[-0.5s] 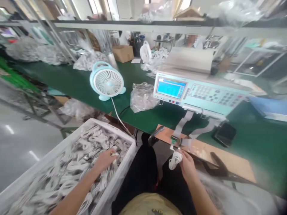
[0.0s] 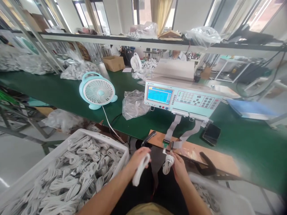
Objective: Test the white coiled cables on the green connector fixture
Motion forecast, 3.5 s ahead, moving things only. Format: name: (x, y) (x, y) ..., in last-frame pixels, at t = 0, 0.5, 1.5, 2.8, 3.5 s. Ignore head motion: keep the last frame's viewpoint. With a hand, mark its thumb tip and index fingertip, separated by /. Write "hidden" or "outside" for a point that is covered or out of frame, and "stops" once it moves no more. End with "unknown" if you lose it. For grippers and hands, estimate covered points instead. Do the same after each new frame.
white coiled cable: (168, 164) (170, 170) hidden hidden hidden
white coiled cable: (141, 168) (158, 177) (167, 180) (169, 166) (171, 165)
left hand: (149, 149)/(150, 151) (167, 154)/(168, 160) (169, 165)/(169, 166) (168, 157)/(166, 158) (166, 155)/(166, 157)
right hand: (171, 152)/(168, 153) (171, 156)/(172, 162) (171, 174)/(169, 177) (170, 159)/(170, 161) (171, 154)/(171, 158)

